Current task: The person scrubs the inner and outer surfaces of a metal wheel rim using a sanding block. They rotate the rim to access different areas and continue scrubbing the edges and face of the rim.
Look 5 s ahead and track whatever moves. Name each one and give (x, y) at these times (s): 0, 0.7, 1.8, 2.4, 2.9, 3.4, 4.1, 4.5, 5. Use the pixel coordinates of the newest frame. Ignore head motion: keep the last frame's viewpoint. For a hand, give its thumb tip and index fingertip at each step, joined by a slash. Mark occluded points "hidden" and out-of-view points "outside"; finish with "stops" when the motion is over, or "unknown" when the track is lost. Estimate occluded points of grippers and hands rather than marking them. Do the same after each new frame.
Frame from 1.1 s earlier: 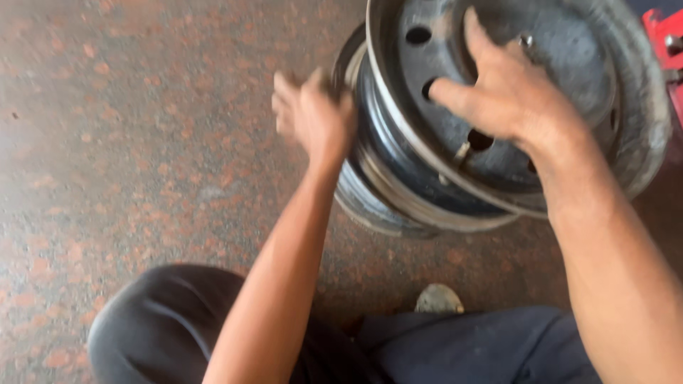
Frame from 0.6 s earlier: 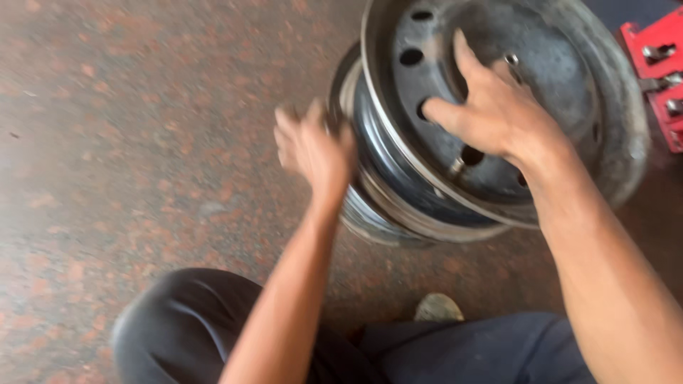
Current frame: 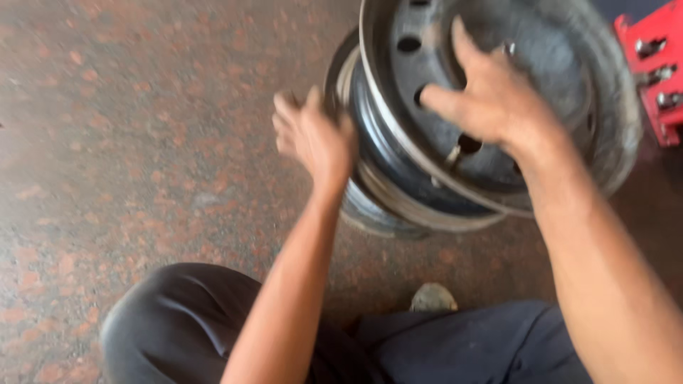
dark steel wheel rim: (482, 98) (496, 93) (499, 92) (497, 96) (495, 98) (491, 92) (487, 94) (493, 93) (493, 95)
small dark sanding block: (332, 110) (349, 128) (346, 128) (338, 104) (337, 92) (333, 87) (336, 115) (345, 139) (338, 106)
left hand: (342, 114)/(329, 105) (357, 131)/(350, 134) (353, 125)/(342, 121) (342, 92)/(335, 90) (341, 89)/(335, 90) (337, 76)/(329, 72) (344, 119)/(334, 113) (356, 138)/(346, 138) (344, 101)/(332, 90)
right hand: (431, 103)/(468, 20) (478, 135)/(472, 39) (479, 137)/(469, 41) (479, 142)/(469, 42) (475, 139)/(465, 41) (477, 139)/(464, 39) (474, 140)/(461, 43) (475, 132)/(469, 33) (478, 133)/(469, 36)

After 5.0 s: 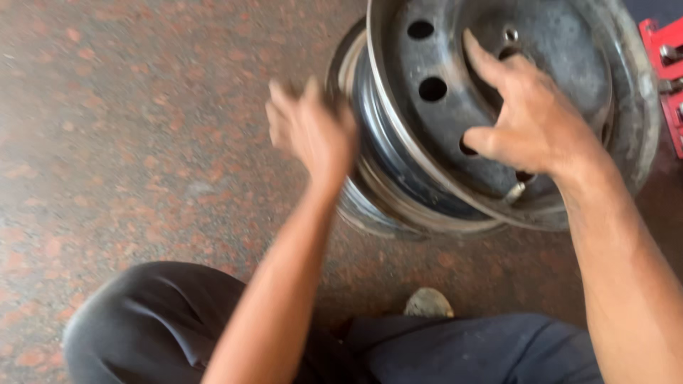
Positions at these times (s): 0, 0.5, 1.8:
small dark sanding block: (333, 101) (335, 74) (345, 20)
left hand: (340, 97)/(328, 85) (341, 77)/(330, 66) (340, 34)/(335, 24)

